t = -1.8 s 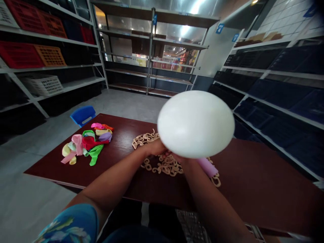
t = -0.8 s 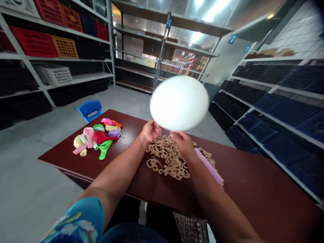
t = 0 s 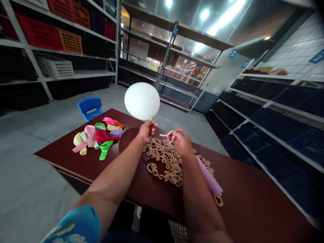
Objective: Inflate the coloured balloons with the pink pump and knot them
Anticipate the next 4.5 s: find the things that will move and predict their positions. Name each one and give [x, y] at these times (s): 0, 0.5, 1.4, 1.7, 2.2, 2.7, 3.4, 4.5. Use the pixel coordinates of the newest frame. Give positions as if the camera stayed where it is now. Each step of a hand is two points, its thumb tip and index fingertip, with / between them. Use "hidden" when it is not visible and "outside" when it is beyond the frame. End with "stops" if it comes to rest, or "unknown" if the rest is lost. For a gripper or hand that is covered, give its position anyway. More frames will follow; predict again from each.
white balloon: [142, 101] [163, 118] [182, 121] [173, 117] [202, 131] [177, 123] [171, 120] [172, 121]
left hand: [153, 121]/[153, 123] [168, 130]/[168, 134] [165, 129]/[164, 132] [170, 132]/[168, 134] [173, 137]/[169, 137] [166, 134]/[167, 139] [168, 137]/[168, 141] [173, 137]/[170, 142]
right hand: [173, 132]/[173, 134] [174, 132]/[173, 133] [178, 127]/[170, 134] [173, 134]/[169, 134] [172, 136]/[168, 134] [171, 138]/[169, 139] [172, 138]/[172, 139] [174, 137]/[172, 137]

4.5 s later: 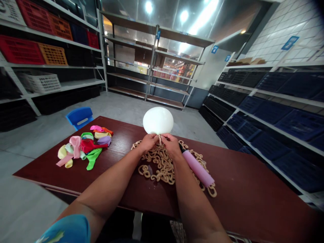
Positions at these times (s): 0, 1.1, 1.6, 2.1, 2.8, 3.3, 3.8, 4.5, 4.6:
white balloon: [158, 121] [158, 122] [158, 119] [164, 115] [155, 125] hidden hidden hidden hidden
orange balloon: [108, 131] [108, 131] [108, 131] [108, 131] [108, 131] [112, 129] [116, 126] [162, 165] [163, 155]
left hand: [161, 136]/[159, 141] [161, 135]/[159, 141] [167, 144]/[165, 144] [160, 130]/[161, 135] [148, 129]/[146, 127] unknown
right hand: [161, 136]/[160, 136] [163, 135]/[162, 138] [169, 134]/[168, 137] [171, 132]/[169, 132] [156, 145]/[155, 143] [155, 158]/[153, 157] [167, 155]/[166, 153] [165, 148]/[164, 143] [169, 146]/[165, 141]

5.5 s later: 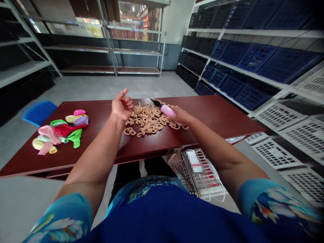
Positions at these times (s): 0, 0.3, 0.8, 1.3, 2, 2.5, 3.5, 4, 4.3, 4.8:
orange balloon: [124, 102] [119, 102] [104, 106] [104, 106] [98, 108] [92, 110] [81, 90] [59, 96] [82, 93] [61, 99]
pink hand pump: [168, 111] [163, 102] [134, 110] [137, 112] [133, 112] [132, 109] [137, 106] [143, 104] [137, 106] [147, 103]
left hand: [125, 92]/[127, 91] [119, 96]/[118, 93] [103, 102]/[102, 99] [103, 100]/[102, 99] [107, 99]/[108, 100] [96, 93]/[106, 101] [105, 84]/[111, 96] [82, 85]/[91, 96] [104, 86]/[110, 97] [86, 89]/[92, 98]
right hand: [168, 119]/[171, 109] [165, 111]/[165, 99] [141, 116]/[137, 104] [143, 118]/[139, 107] [141, 118]/[139, 108] [140, 116]/[139, 102] [145, 112]/[148, 108] [153, 110]/[154, 105] [147, 111]/[149, 108] [157, 108]/[156, 102]

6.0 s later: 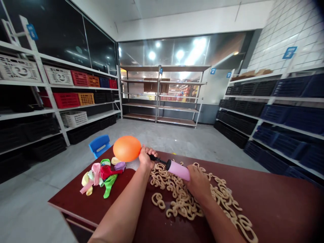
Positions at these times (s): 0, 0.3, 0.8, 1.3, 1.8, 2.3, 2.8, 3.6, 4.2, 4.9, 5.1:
orange balloon: [127, 148] [132, 146] [123, 149] [131, 146] [127, 147] [122, 148] [130, 148] [124, 148] [117, 149] [121, 146] [115, 147]
pink hand pump: [179, 170] [177, 169] [183, 170] [176, 170] [180, 171] [184, 170] [181, 169] [183, 169] [190, 169] [179, 169] [190, 168]
left hand: [145, 144]/[146, 154] [149, 144]/[150, 155] [142, 144]/[142, 152] [149, 144]/[150, 154] [147, 145]/[146, 153] [142, 144]/[143, 152] [149, 146]/[151, 155] [144, 145]/[146, 153] [139, 145]/[140, 151] [144, 145]/[144, 152] [138, 144]/[138, 151]
right hand: [188, 177]/[188, 171] [187, 177]/[186, 170] [193, 177]/[192, 170] [187, 177]/[185, 170] [191, 177]/[189, 171] [193, 177]/[191, 168] [188, 175]/[189, 167] [191, 176]/[190, 165] [199, 175]/[197, 165] [188, 176]/[186, 164] [199, 175]/[196, 165]

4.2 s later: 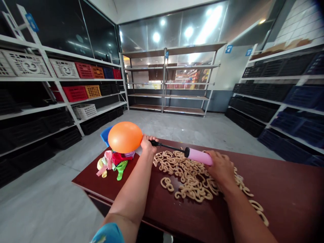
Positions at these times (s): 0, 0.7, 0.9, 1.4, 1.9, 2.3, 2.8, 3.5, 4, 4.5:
orange balloon: [126, 137] [129, 135] [123, 136] [135, 134] [124, 137] [137, 132] [126, 137] [149, 139] [164, 125] [188, 132]
pink hand pump: [199, 157] [187, 156] [199, 155] [184, 156] [195, 156] [185, 156] [195, 156] [220, 177] [241, 194] [238, 190]
left hand: [146, 134]/[147, 139] [151, 133]/[152, 140] [145, 133]/[146, 139] [157, 134]/[158, 141] [147, 133]/[147, 139] [159, 133]/[161, 142] [149, 133]/[150, 140] [172, 138]/[173, 148] [180, 142]/[176, 150] unknown
right hand: [208, 162]/[206, 153] [197, 163]/[195, 152] [208, 162]/[205, 152] [191, 163]/[190, 152] [205, 162]/[202, 152] [193, 164]/[191, 152] [204, 162]/[201, 152] [189, 163]/[185, 150] [201, 165]/[203, 158] unknown

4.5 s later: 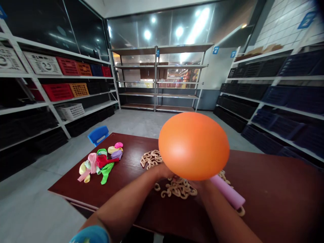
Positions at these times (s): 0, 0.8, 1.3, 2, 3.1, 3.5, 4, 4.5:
orange balloon: [173, 131] [236, 149] [152, 111] [139, 125] [165, 129] [169, 133] [172, 131] [183, 139]

